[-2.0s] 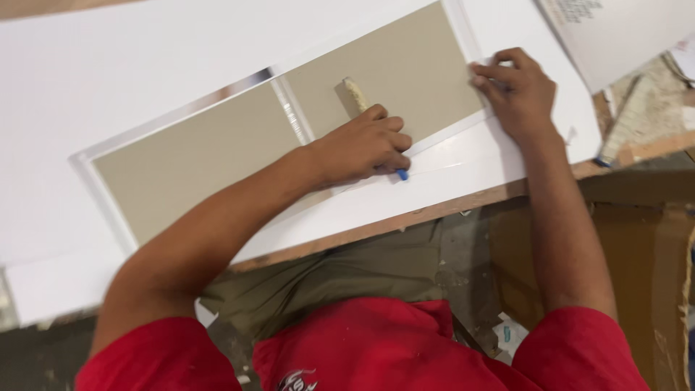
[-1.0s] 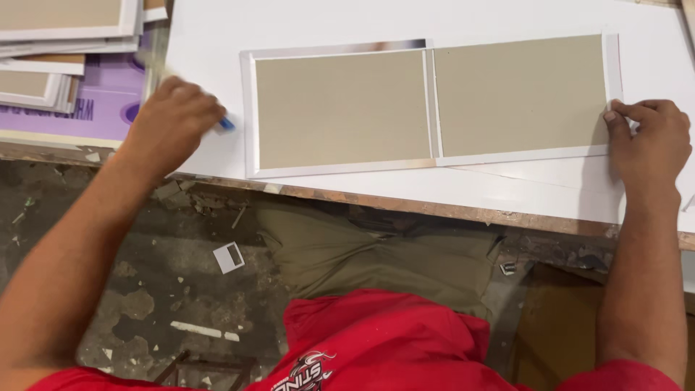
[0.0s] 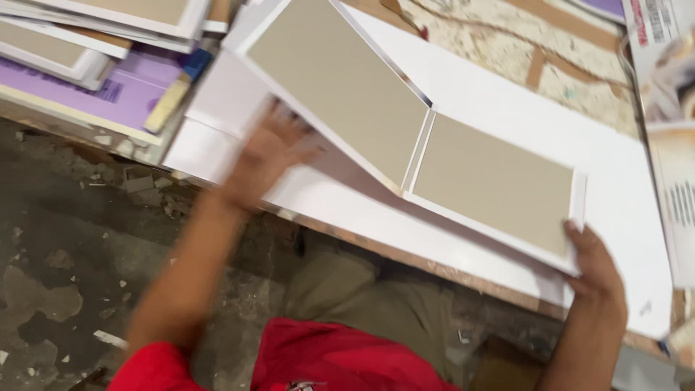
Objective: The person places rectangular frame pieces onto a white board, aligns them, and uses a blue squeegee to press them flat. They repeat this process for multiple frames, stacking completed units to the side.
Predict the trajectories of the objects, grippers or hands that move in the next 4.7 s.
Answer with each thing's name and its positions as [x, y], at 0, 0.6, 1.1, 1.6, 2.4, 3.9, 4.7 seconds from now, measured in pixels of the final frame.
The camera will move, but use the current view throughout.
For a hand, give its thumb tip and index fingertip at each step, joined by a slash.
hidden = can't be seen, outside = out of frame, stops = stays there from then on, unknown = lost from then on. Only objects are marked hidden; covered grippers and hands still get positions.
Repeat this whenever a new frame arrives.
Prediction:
white-edged two-panel cardboard cover: [418, 150] [315, 49] [57, 9] [68, 12] [83, 16] outside outside
blue squeegee with taped handle: [178, 90] [178, 90] [178, 90] [178, 90] [178, 90] [308, 38] [260, 17]
left hand: [275, 142]/[288, 84] [214, 80]/[150, 50] [82, 68]/[50, 63] [93, 75]/[64, 65] [100, 81]/[72, 69] [329, 10]/outside outside
right hand: [572, 221]/[561, 214] [493, 182]/[491, 155] outside unknown

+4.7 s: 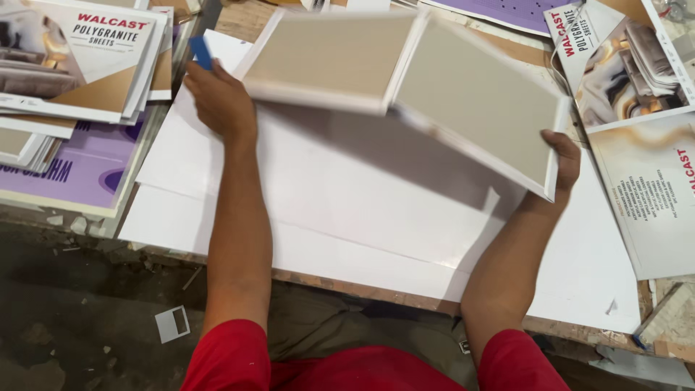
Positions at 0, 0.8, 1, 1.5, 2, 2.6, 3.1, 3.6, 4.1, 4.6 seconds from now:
blue squeegee with taped handle: [213, 81] [387, 198] [391, 214] [239, 199] [350, 165] [316, 119] [216, 157] [172, 198] [196, 110] [203, 74]
white-edged two-panel cardboard cover: [404, 67] [398, 160] [390, 162] [390, 162] [390, 162] [390, 162] [390, 162] [385, 161] [399, 158] [399, 158]
left hand: [215, 61]/[200, 68] [384, 185]/[377, 169] [395, 207]/[388, 182] [250, 190]/[231, 169] [355, 155]/[347, 129] [320, 101]/[315, 92] [230, 134]/[228, 130] [198, 197]/[216, 189] [221, 111]/[233, 108] [229, 63]/[232, 59]
right hand: [538, 133]/[531, 112] [428, 143]/[431, 113] [402, 141]/[399, 115] [398, 141]/[396, 115] [398, 146]/[409, 109] [408, 146]/[410, 118] [396, 152]/[405, 121] [281, 123]/[281, 93] [266, 123]/[262, 99] [267, 123]/[259, 101]

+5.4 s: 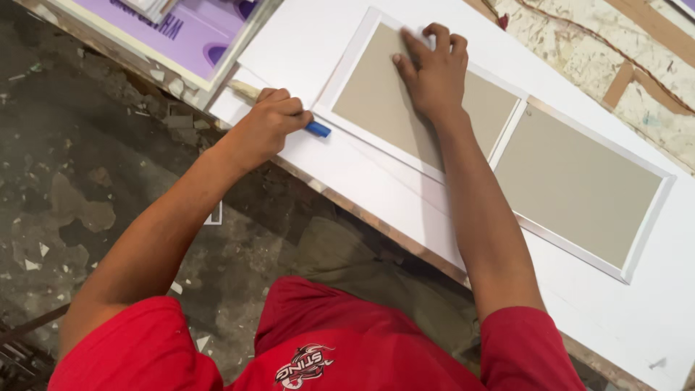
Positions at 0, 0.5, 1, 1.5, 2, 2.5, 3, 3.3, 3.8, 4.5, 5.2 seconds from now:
blue squeegee with taped handle: [279, 110] [275, 122] [270, 121] [272, 113] [446, 186] [348, 125] [427, 112] [492, 99] [367, 8] [299, 113] [333, 24]
white-edged two-panel cardboard cover: [503, 150] [497, 171] [638, 68] [473, 152] [485, 133] [490, 130] [490, 130] [490, 130] [490, 130] [504, 156] [500, 154]
left hand: [290, 122]/[309, 118] [288, 135]/[304, 129] [287, 132]/[301, 124] [288, 126]/[302, 118] [447, 180]/[445, 153] [357, 124]/[349, 100] [436, 108]/[437, 82] [508, 87]/[503, 74] outside [320, 123]/[334, 125] [356, 19]/[363, 18]
right hand: [396, 59]/[407, 31] [401, 44]/[425, 35] outside [598, 264]/[576, 273] [498, 127]/[507, 102] [480, 120]/[495, 94] [494, 118]/[537, 87] [497, 124]/[528, 95] [493, 120]/[522, 98] [465, 108]/[482, 74] [441, 101]/[446, 70]

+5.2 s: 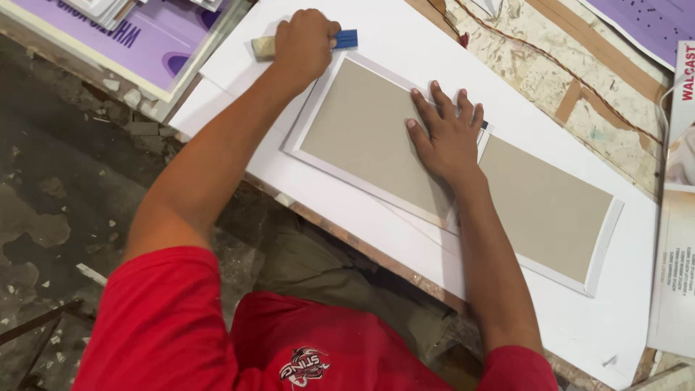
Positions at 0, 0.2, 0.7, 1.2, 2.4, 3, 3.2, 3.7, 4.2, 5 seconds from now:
blue squeegee with taped handle: [304, 43] [323, 39] [299, 42] [255, 124] [318, 143] [271, 111] [252, 53] [263, 21] outside [224, 21]
white-edged two-panel cardboard cover: [467, 177] [467, 177] [467, 177] [467, 177] [488, 177] [558, 165] [515, 133] [451, 69] outside outside
left hand: [328, 40]/[335, 39] [336, 28]/[336, 23] [317, 53]/[336, 51] [272, 132]/[293, 129] [346, 119]/[336, 122] [307, 120]/[305, 111] [249, 22]/[258, 19] outside outside outside
right hand: [411, 124]/[416, 93] [413, 123]/[418, 91] [376, 106]/[420, 78] [376, 101]/[422, 73] [560, 190]/[598, 204] [654, 219]/[650, 222] [626, 225]/[626, 207] [622, 174]/[631, 139] outside outside

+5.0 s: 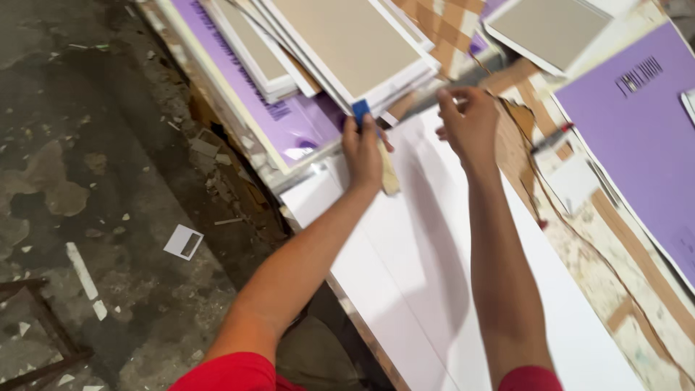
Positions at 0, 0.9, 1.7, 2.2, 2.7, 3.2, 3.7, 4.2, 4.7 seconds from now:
blue squeegee with taped handle: [376, 148] [428, 179] [574, 229] [577, 230] [576, 230] stops
left hand: [366, 114]/[373, 120] [442, 151]/[435, 140] [588, 203]/[583, 212] [591, 203]/[586, 211] [590, 206]/[586, 214] [588, 206]/[584, 215] stops
right hand: [442, 96]/[444, 102] [570, 269]/[563, 264] [574, 264]/[564, 261] [572, 262]/[564, 260] [567, 263]/[561, 261] stops

